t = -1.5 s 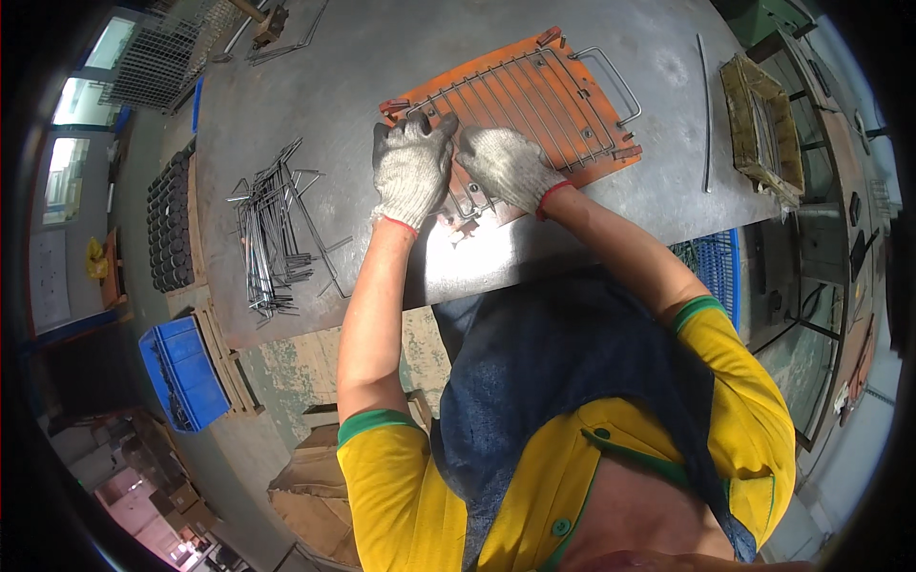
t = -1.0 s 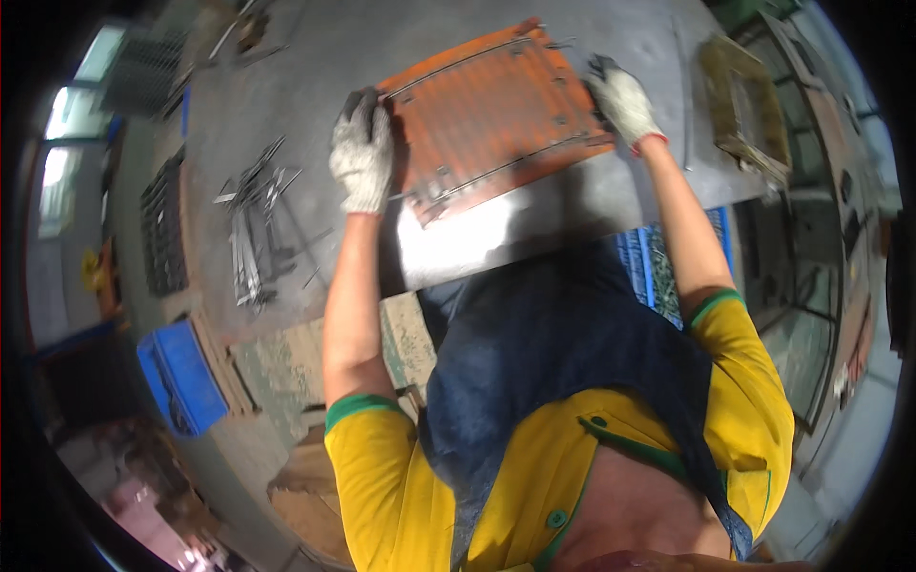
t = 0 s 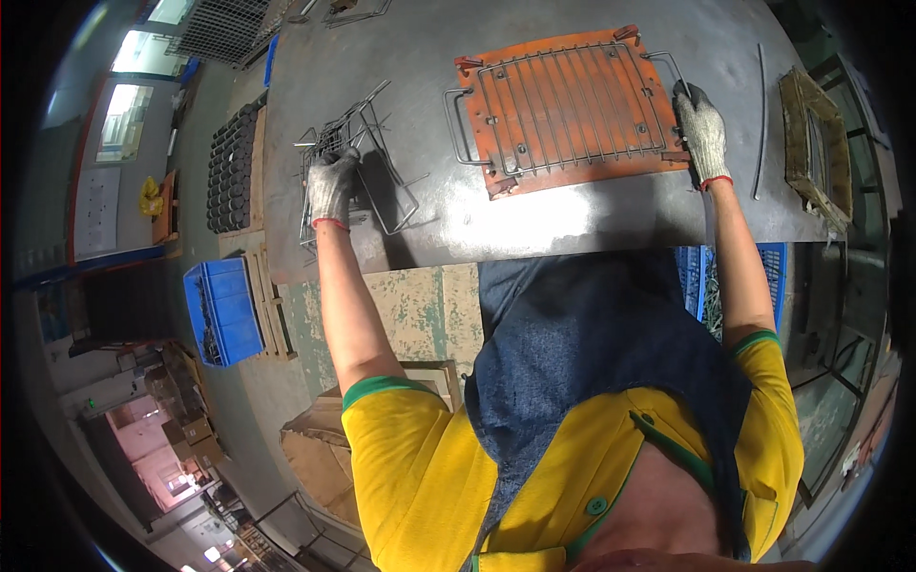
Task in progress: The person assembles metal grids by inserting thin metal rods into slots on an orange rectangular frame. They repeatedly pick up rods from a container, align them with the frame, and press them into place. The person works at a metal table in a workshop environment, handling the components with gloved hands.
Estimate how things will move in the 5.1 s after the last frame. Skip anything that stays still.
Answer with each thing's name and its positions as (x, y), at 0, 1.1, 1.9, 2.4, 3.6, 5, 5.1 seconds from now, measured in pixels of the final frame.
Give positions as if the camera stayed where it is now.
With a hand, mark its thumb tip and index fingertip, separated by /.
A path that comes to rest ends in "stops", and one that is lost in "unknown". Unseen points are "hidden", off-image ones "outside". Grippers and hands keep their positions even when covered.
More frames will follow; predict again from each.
orange jig frame with wire grid and red corner clamps: (567, 112) (563, 106) (563, 108) (568, 117) (576, 110) (578, 113) (585, 111)
bent metal wire: (369, 147) (632, 104) (637, 96) (640, 91) (640, 91) (654, 92) (659, 83)
bent metal wire: hidden hidden hidden (384, 200) (501, 122) (500, 133) (514, 136)
left hand: (355, 144)/(356, 155) (644, 93)/(625, 72) (633, 85)/(615, 58) (385, 139)/(370, 147) (518, 117)/(503, 112) (473, 152)/(483, 168) (484, 155)/(500, 176)
right hand: (682, 94)/(681, 89) (653, 145)/(651, 143) (683, 133)/(682, 122) (684, 133)/(681, 120) (539, 185)/(537, 171) (669, 203)/(666, 181) (674, 199)/(674, 180)

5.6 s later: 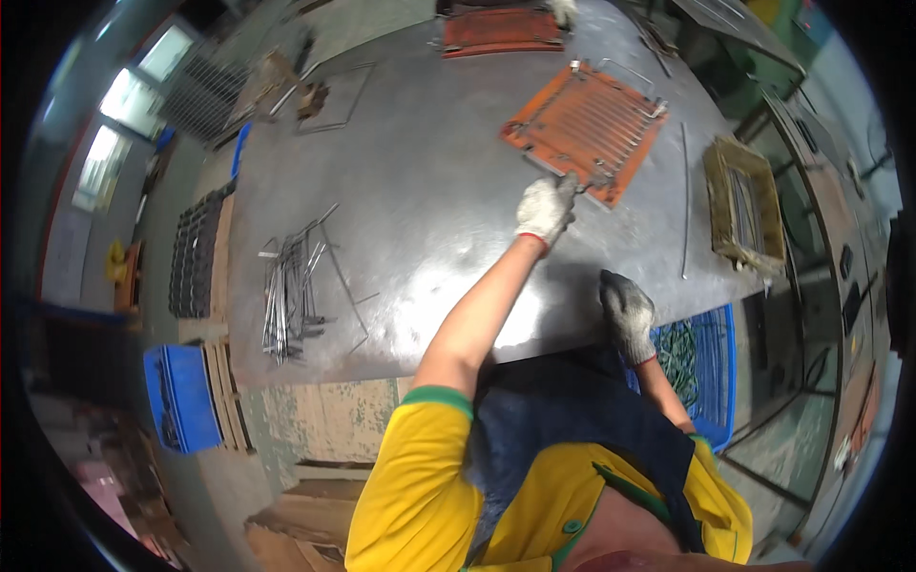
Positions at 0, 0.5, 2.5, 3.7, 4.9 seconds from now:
orange jig frame with wire grid and silver corner plates: (501, 31) (501, 31) (433, 121) (458, 222) (493, 214)
bundle of straight metal rods: hidden hidden hidden (738, 185) (534, 255)
left hand: (568, 180)/(565, 193) (412, 276)/(397, 261) (421, 187)/(396, 178) (402, 295)/(386, 295) (549, 267)/(545, 255)
right hand: (605, 291)/(603, 274) (608, 287)/(605, 274) (604, 287)/(604, 273) (741, 204)/(741, 205) (532, 284)/(533, 281)

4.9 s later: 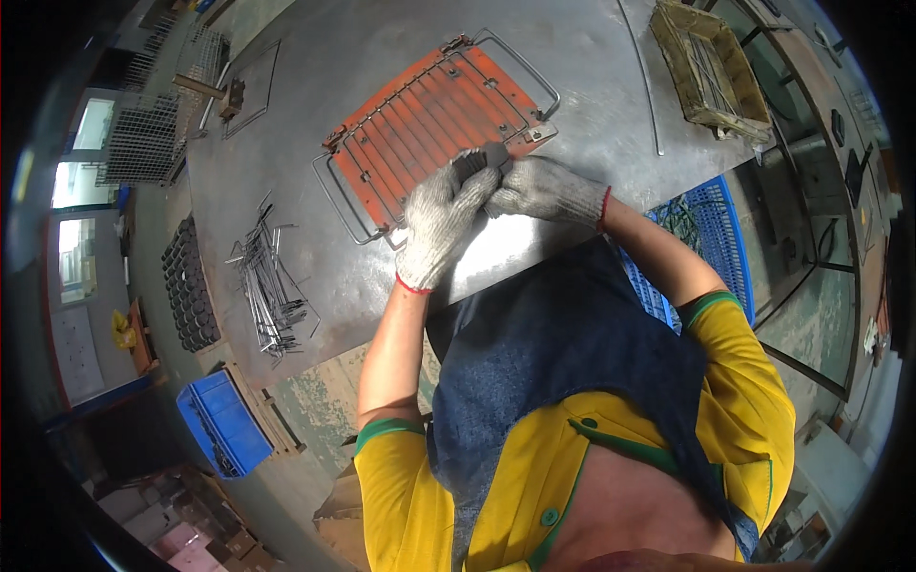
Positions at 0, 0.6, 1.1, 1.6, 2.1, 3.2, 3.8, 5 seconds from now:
bundle of straight metal rods: (477, 166) (460, 191) (449, 139) (459, 109) (460, 105) (437, 125) (410, 151) (431, 137)
left hand: (493, 173)/(488, 163) (481, 203)/(482, 183) (442, 110)/(460, 113) (453, 92)/(468, 96) (458, 95)/(443, 82) (465, 126)/(456, 91) (422, 147)/(410, 111) (375, 78)/(369, 72)
right hand: (485, 197)/(489, 194) (472, 212)/(464, 199) (466, 181)/(461, 190) (477, 158)/(466, 150) (474, 155)/(461, 142) (534, 98)/(536, 82) (538, 85)/(537, 81) (540, 101)/(540, 85)

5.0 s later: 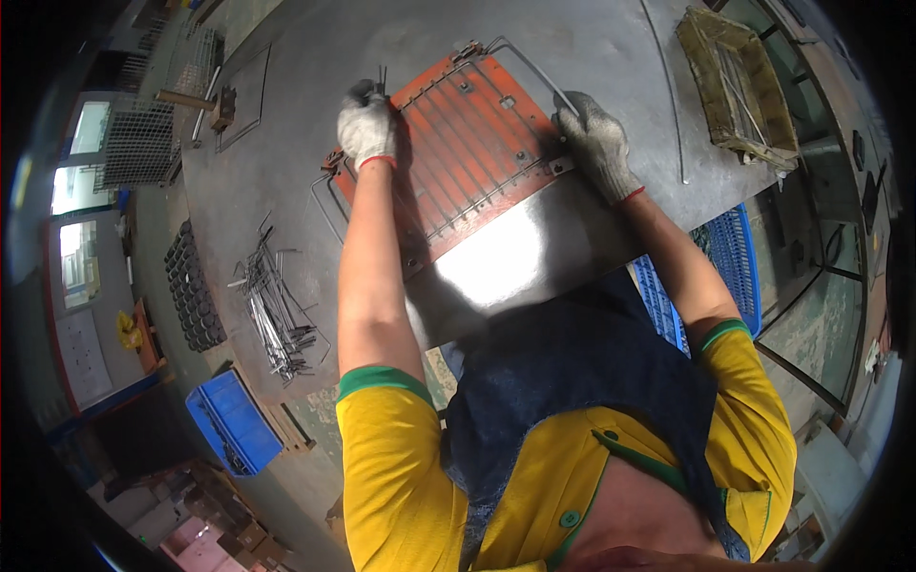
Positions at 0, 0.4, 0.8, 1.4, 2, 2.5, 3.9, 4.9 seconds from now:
few spare straight metal rods: (382, 83) (555, 60) hidden hidden hidden hidden hidden hidden
bent metal wire: hidden hidden hidden (280, 301) (269, 254) (485, 122) (498, 113) (504, 109)
bent metal wire: hidden hidden hidden hidden hidden (332, 304) (332, 304) (372, 327)
left hand: (376, 91)/(369, 83) (541, 76)/(516, 50) (367, 240)/(358, 216) (293, 285)/(282, 286) (298, 256)/(312, 244) (515, 157)/(523, 164) (518, 122)/(495, 95) (396, 341)/(373, 333)
right hand: (559, 119)/(558, 100) (537, 145)/(532, 140) (732, 69)/(731, 64) (730, 58)/(728, 40) (530, 188)/(517, 159) (523, 203)/(523, 182) (556, 138)/(558, 119) (597, 131)/(592, 116)

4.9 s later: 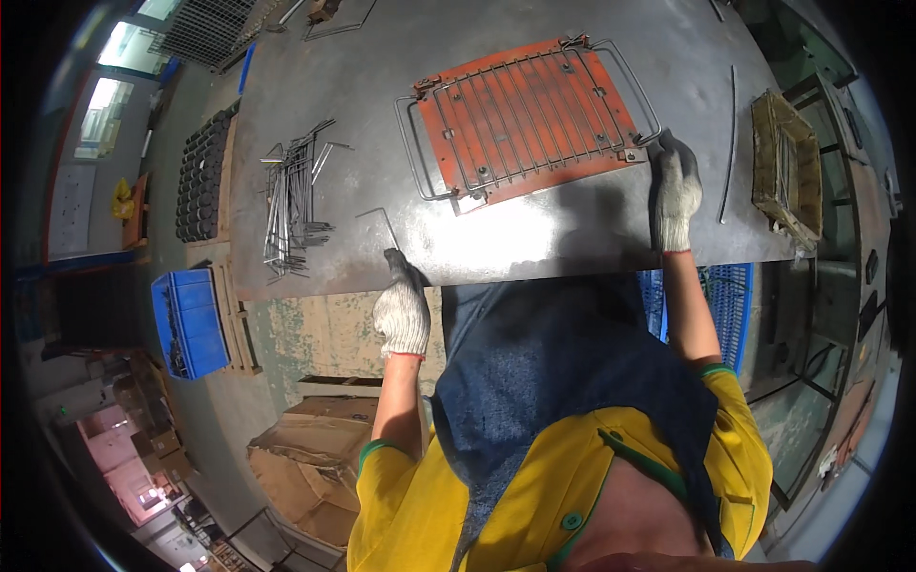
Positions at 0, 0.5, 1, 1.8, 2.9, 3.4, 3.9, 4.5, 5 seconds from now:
bent metal wire: (395, 243) (390, 203) (457, 150) (445, 129) (447, 142) stops
bundle of straight metal rods: hidden hidden hidden hidden (803, 179) (775, 154) (781, 171) (785, 161) (779, 158)
left hand: (409, 269)/(387, 255) (427, 226)/(444, 199) (477, 154)/(492, 149) (474, 146)/(467, 122) (407, 131)/(381, 118) (400, 136)/(385, 124) (401, 140)/(387, 125) (399, 140)/(389, 131) (403, 136)/(398, 129)
right hand: (667, 151)/(666, 138) (523, 270)/(509, 263) (513, 227)/(503, 205) (475, 201)/(478, 191) (710, 136)/(704, 128) (767, 157)/(775, 165) (790, 182)/(790, 184) (781, 176)/(783, 180) (774, 170)/(773, 174)

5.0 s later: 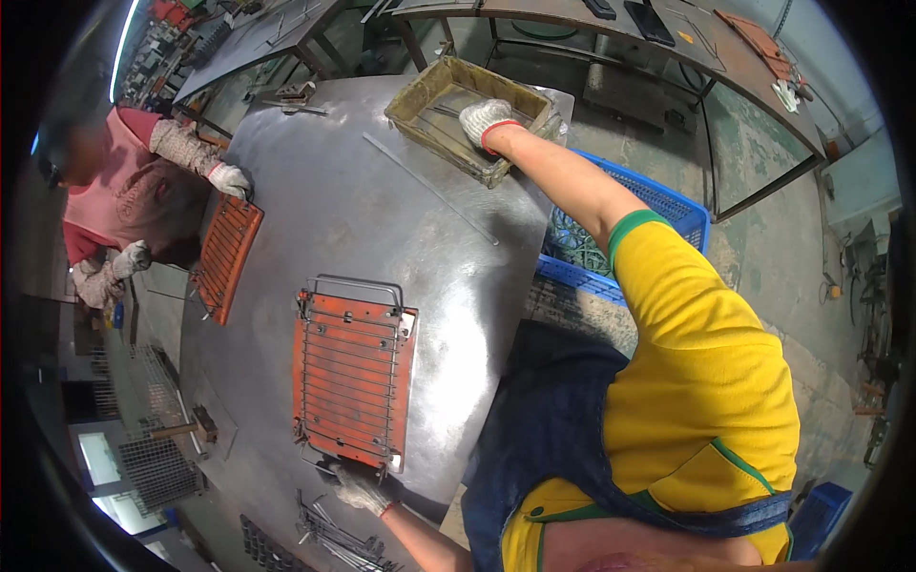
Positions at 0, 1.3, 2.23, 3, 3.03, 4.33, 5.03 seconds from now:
orange jig frame with wire grid and red corner clamps: (226, 255) (226, 255) (226, 255) (226, 255) (226, 255) (274, 388) (359, 387)
orange jig frame with wire grid and silver corner plates: (353, 379) (339, 293) (295, 252) hidden hidden hidden hidden
bundle of straight metal rods: (353, 379) (340, 293) (294, 250) hidden hidden hidden hidden
bent metal wire: (355, 319) (310, 240) hidden hidden hidden hidden hidden
bent metal wire: (345, 440) (359, 355) (321, 281) hidden hidden hidden hidden
bundle of straight metal rods: (461, 114) (448, 130) (400, 338) (390, 386) (391, 383) (451, 335) (479, 308)
left hand: (330, 465)/(325, 460) (386, 357)/(364, 372) (408, 345)/(396, 325) (396, 387)/(388, 368) (403, 388)/(395, 369) (303, 442)/(307, 431) (356, 474)/(362, 477)
right hand: (472, 124)/(478, 124) (447, 160)/(440, 160) (425, 362)/(420, 347) (406, 395)/(407, 386) (410, 399)/(409, 391) (439, 355)/(426, 347) (466, 341)/(451, 340)

